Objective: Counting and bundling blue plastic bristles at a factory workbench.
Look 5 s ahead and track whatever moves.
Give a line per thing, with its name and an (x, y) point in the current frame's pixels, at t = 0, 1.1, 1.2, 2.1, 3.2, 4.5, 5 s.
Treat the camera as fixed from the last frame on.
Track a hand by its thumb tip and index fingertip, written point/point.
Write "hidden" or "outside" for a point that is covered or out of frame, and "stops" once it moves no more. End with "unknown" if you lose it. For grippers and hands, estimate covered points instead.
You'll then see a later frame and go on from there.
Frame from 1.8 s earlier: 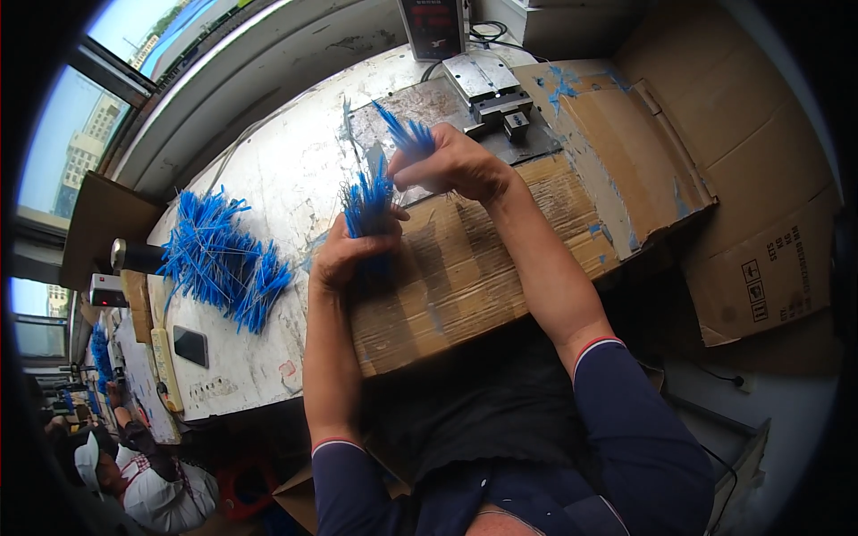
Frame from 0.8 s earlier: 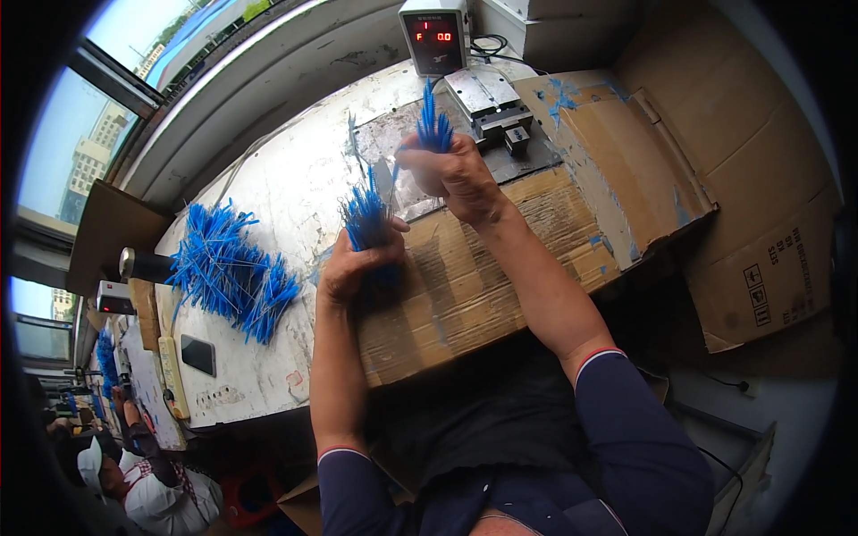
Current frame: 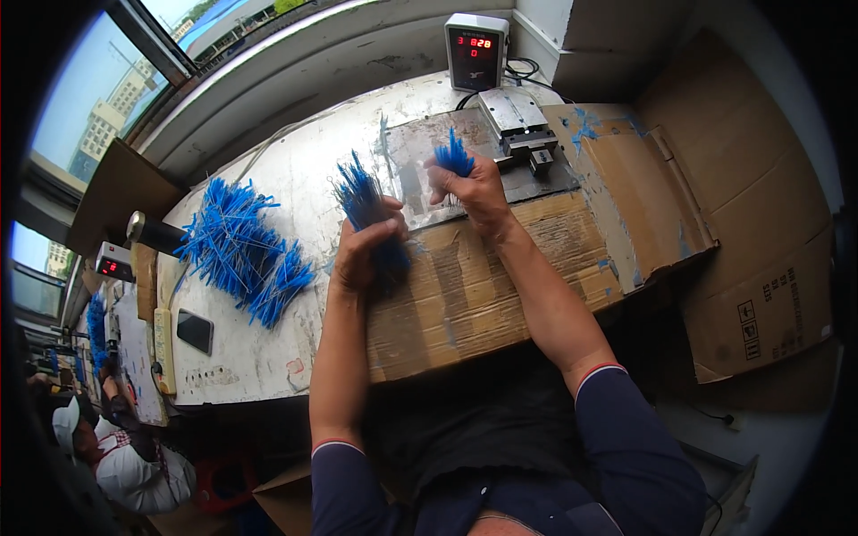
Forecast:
bundle of blue bristles: (370, 221) (392, 228) (385, 221) (405, 214) (386, 217) (403, 201) (399, 201)
bundle of blue bristles: (454, 161) (525, 144) (506, 141) (463, 161) (486, 146) (450, 179) (497, 152)
left hand: (394, 225)/(398, 205) (415, 246)/(425, 222) (412, 232)/(417, 211) (425, 227)/(425, 209) (410, 215)/(410, 200) (427, 217)/(415, 190) (423, 216)/(414, 194)
right hand: (432, 170)/(429, 166) (503, 130)/(488, 133) (480, 141)/(472, 146) (422, 178)/(419, 170) (463, 149)/(452, 149) (415, 194)/(417, 196) (455, 151)/(460, 150)

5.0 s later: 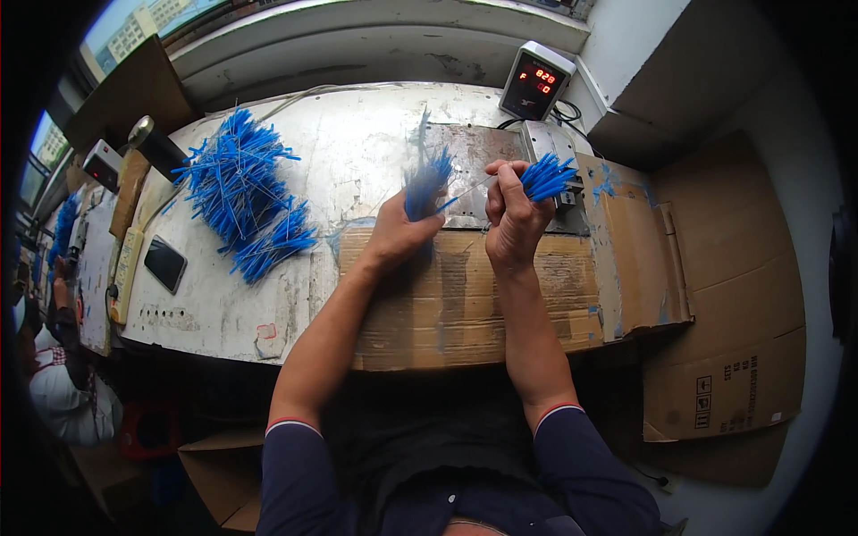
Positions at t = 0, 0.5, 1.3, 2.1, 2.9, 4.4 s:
bundle of blue bristles: (424, 196) (408, 195) (396, 195) (422, 215) stops
bundle of blue bristles: (540, 181) (527, 183) (463, 189) (501, 175) (493, 187) (491, 180)
left hand: (443, 217)/(439, 194) (431, 201)/(426, 189) (419, 198)/(416, 187) (441, 235)/(445, 218) (443, 230)/(442, 213) (442, 229)/(441, 210)
right hand: (502, 168)/(507, 168) (491, 171)/(495, 174) (450, 196)/(444, 189) (462, 179)/(462, 180) (464, 187)/(466, 182) (459, 178)/(459, 170)

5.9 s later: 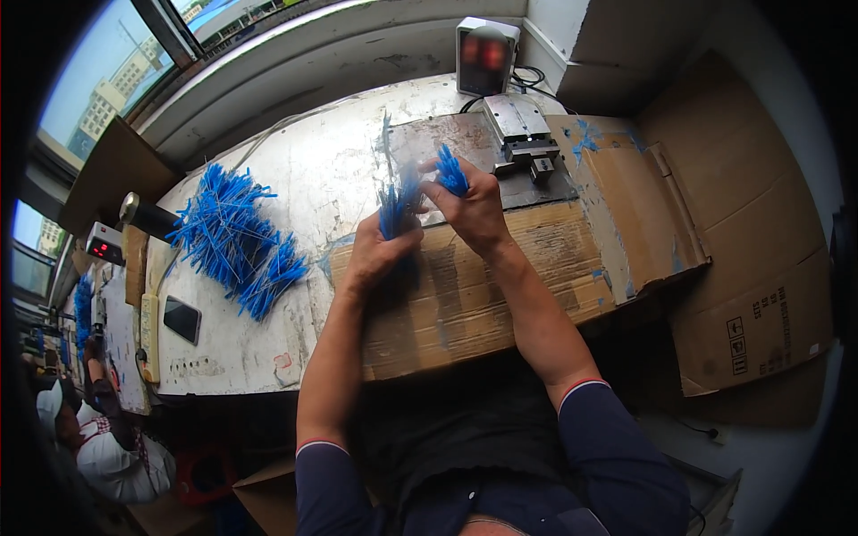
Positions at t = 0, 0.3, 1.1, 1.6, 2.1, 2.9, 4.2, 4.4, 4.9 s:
bundle of blue bristles: (452, 176) (437, 190) (452, 174) (440, 171) (448, 173) (486, 139) (480, 182) (466, 168) (459, 169)
left hand: (421, 234)/(419, 214) (419, 234)/(420, 214) (419, 234)/(418, 215) (415, 235)/(414, 224) (420, 237)/(421, 219) (419, 233)/(428, 215) (415, 218)/(416, 198) (423, 224)/(424, 213) (423, 229)/(423, 224)
right hand: (426, 184)/(423, 175) (435, 191)/(420, 173) (417, 191)/(418, 184) (413, 194)/(413, 179) (422, 195)/(421, 192) (443, 150)/(448, 150) (451, 188)/(452, 187) (437, 182)/(436, 179) (431, 194)/(428, 188)

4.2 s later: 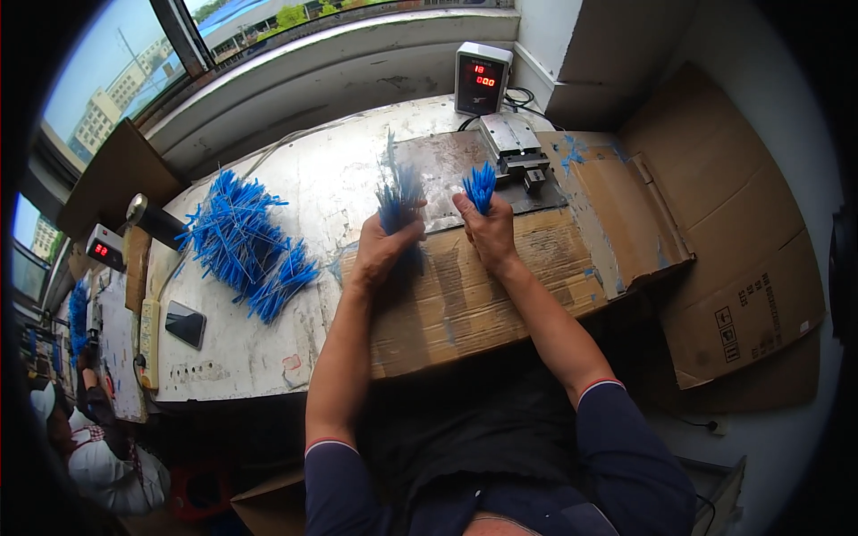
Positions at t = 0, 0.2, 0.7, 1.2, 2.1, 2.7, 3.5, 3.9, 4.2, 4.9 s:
bundle of blue bristles: (398, 212) (407, 215) (409, 214) (406, 218) (415, 220) (414, 218) (399, 220) (380, 213) (359, 212) (369, 214)
bundle of blue bristles: (480, 192) (468, 177) (462, 179) (465, 185) (467, 182) (467, 183) (527, 168) (483, 175) (507, 173) (473, 192)
left hand: (421, 224)/(421, 207) (429, 230)/(429, 220) (429, 234)/(428, 230) (428, 234)/(430, 222) (433, 243)/(432, 237) (434, 241)/(436, 229) (421, 226)/(423, 212) (402, 211)/(403, 205) (381, 203)/(383, 198) (384, 202)/(385, 197)
right hand: (453, 197)/(454, 197) (442, 191)/(441, 188) (437, 202)/(434, 196) (435, 199)/(437, 196) (443, 206)/(440, 200) (441, 200)/(437, 196) (500, 161)/(499, 166) (457, 180)/(458, 182) (472, 174)/(473, 175) (438, 199)/(438, 196)

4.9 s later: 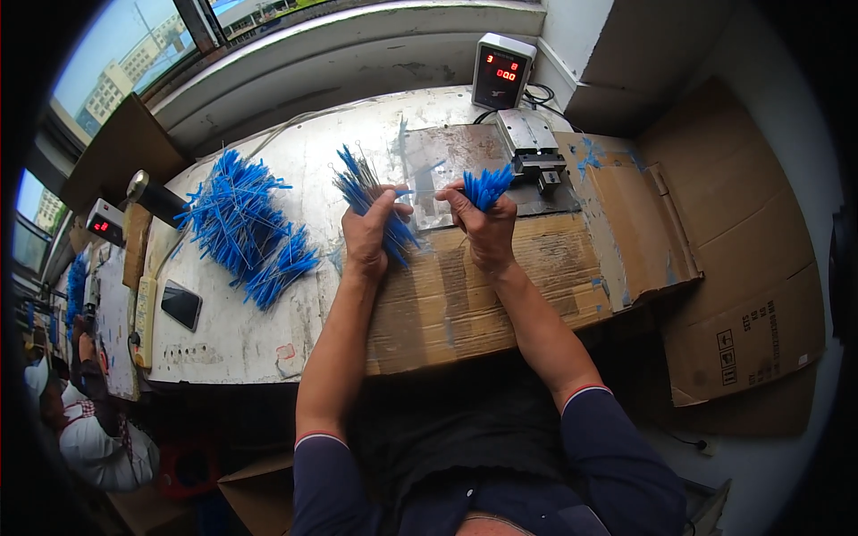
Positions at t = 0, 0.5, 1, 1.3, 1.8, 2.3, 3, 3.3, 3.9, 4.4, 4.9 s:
bundle of blue bristles: (374, 205) (381, 201) (388, 208) (394, 208) (418, 209) (423, 206) (421, 201) (422, 200) (412, 197) (413, 200) (406, 197)
bundle of blue bristles: (484, 190) (435, 202) (461, 181) (521, 171) (468, 157) (471, 147) (452, 161) (455, 142) (560, 111) (470, 152) (548, 103)
left hand: (390, 193)/(392, 188) (403, 199)/(403, 196) (411, 206)/(411, 200) (418, 211)/(418, 203) (433, 217)/(429, 206) (422, 210)/(417, 204) (421, 208)/(416, 204) (422, 210)/(419, 208) (424, 209)/(421, 198) stops
right hand: (447, 194)/(447, 191) (419, 224)/(414, 224) (441, 188)/(436, 188) (492, 164)/(485, 162) (437, 166)/(436, 168) (450, 165)/(459, 172) (450, 169)/(459, 167) (467, 154)/(470, 151) (524, 102)/(520, 117) (439, 171)/(441, 166) (511, 97)/(503, 105)

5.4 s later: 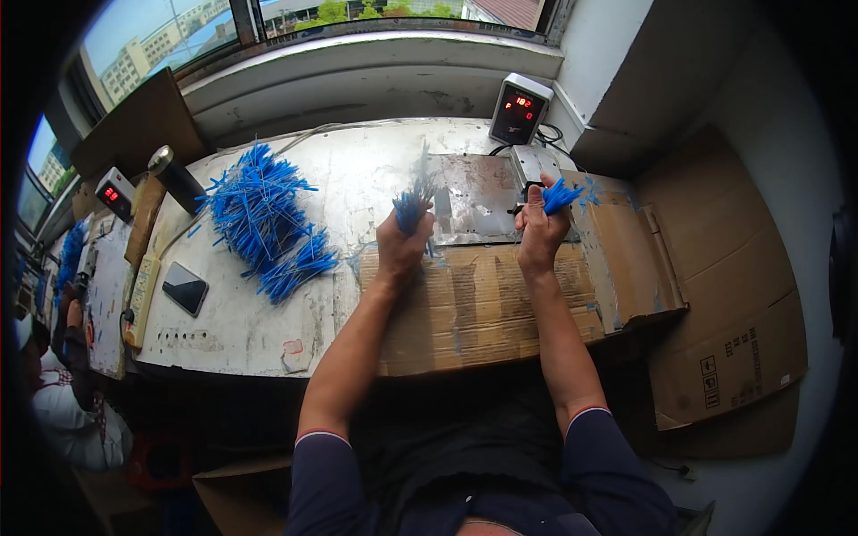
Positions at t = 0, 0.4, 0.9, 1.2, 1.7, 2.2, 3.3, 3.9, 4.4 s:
bundle of blue bristles: (410, 213) (425, 223) (440, 233) (441, 237) (441, 232) (426, 223) (422, 215) (414, 222) (416, 221)
bundle of blue bristles: (554, 200) (510, 202) (487, 200) (479, 205) (506, 178) (567, 184) (461, 210) (528, 199) (509, 197)
left hand: (429, 217)/(428, 208) (436, 223)/(432, 215) (451, 237)/(452, 226) (457, 240)/(458, 220) (455, 239)/(451, 236) (444, 232)/(446, 224) (446, 223)/(441, 211) (438, 226)/(435, 216) (441, 229)/(438, 220)
right hand: (534, 187)/(534, 181) (481, 206)/(482, 216) (465, 215)/(457, 204) (461, 224)/(455, 217) (474, 191)/(472, 185) (546, 174)/(538, 170) (437, 212)/(437, 207) (504, 187)/(494, 190) (490, 191)/(482, 194)

